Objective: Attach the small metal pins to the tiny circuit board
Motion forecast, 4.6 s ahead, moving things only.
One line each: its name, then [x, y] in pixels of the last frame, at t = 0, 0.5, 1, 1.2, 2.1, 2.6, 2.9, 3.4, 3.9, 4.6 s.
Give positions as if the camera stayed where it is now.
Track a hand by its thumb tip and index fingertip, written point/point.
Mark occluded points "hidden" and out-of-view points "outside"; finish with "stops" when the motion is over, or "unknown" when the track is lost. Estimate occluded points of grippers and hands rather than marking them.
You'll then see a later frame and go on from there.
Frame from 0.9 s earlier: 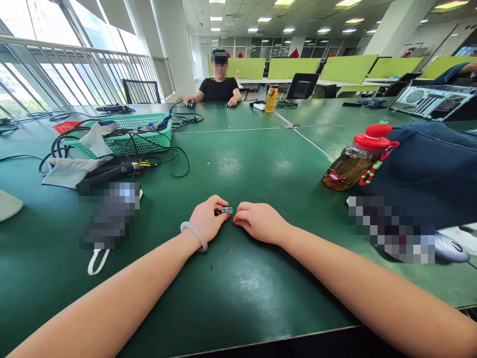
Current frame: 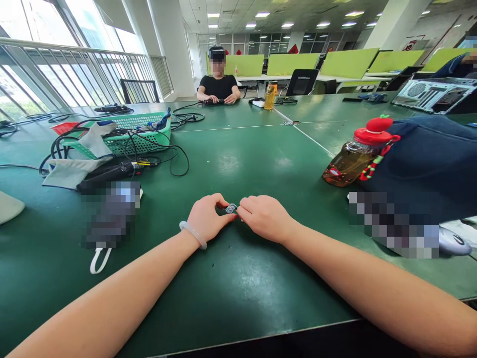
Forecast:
left hand: [236, 214]/[227, 211] [238, 214]/[229, 209] [238, 214]/[233, 208] [239, 218]/[233, 209] [239, 213]/[235, 203] [219, 202]/[227, 195] [165, 192]/[173, 188] [174, 185]/[175, 183] [229, 197]/[233, 191] [237, 203]/[246, 203]
right hand: [242, 213]/[244, 217] [241, 213]/[242, 215] [247, 220]/[249, 218] [248, 211]/[249, 214] [238, 211]/[239, 207] [233, 216]/[239, 213] [240, 206]/[243, 210] [241, 205]/[242, 210] [237, 215]/[236, 205] [245, 207]/[236, 204]

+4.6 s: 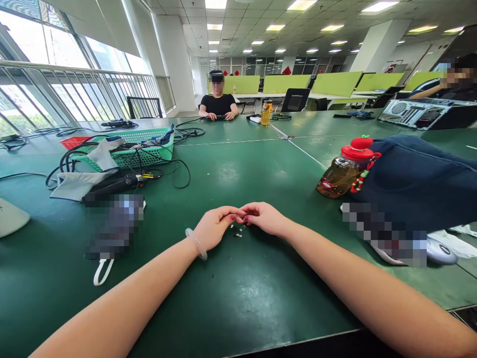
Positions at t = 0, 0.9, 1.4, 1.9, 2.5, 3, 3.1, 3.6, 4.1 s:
left hand: [237, 214]/[245, 214] [233, 219]/[235, 207] [237, 224]/[241, 209] [238, 224]/[242, 206] [238, 224]/[240, 207] [239, 225]/[242, 206] [239, 226]/[242, 206] [230, 217]/[236, 209] [229, 218]/[234, 210]

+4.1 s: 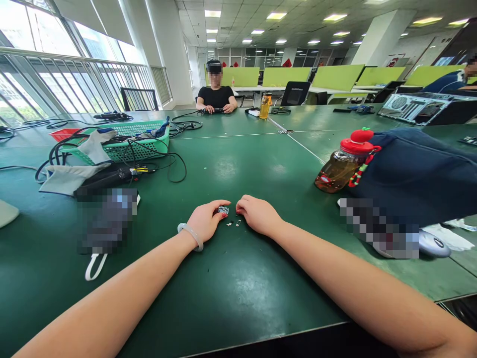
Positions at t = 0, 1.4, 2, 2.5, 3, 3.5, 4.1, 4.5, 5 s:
left hand: [224, 212]/[230, 204] [230, 217]/[235, 205] [225, 214]/[227, 204] [233, 218]/[232, 210] [224, 211]/[226, 204] [223, 214]/[225, 206] [232, 223]/[234, 215] [227, 220]/[229, 210] [228, 219]/[228, 209]
right hand: [240, 210]/[238, 214] [232, 211]/[236, 218] [233, 222]/[230, 222] [234, 211]/[230, 210] [232, 219]/[232, 215] [230, 221]/[233, 223] [231, 215]/[230, 216] [236, 223]/[236, 218] [233, 220]/[232, 220]

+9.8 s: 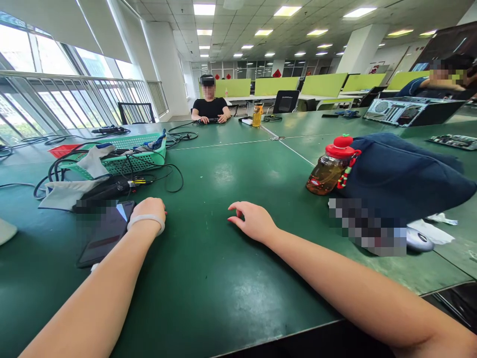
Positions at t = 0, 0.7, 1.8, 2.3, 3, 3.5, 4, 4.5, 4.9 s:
tiny blue circuit board: hidden hidden hidden [220, 223] [209, 213] [211, 212] [217, 217] stops
right hand: [230, 219]/[230, 212] [228, 224]/[226, 219] [232, 226]/[226, 226] [229, 231]/[225, 229] [227, 225]/[219, 224] [234, 223]/[226, 222] [229, 229]/[227, 229] [230, 230]/[231, 231] [228, 226]/[229, 226]

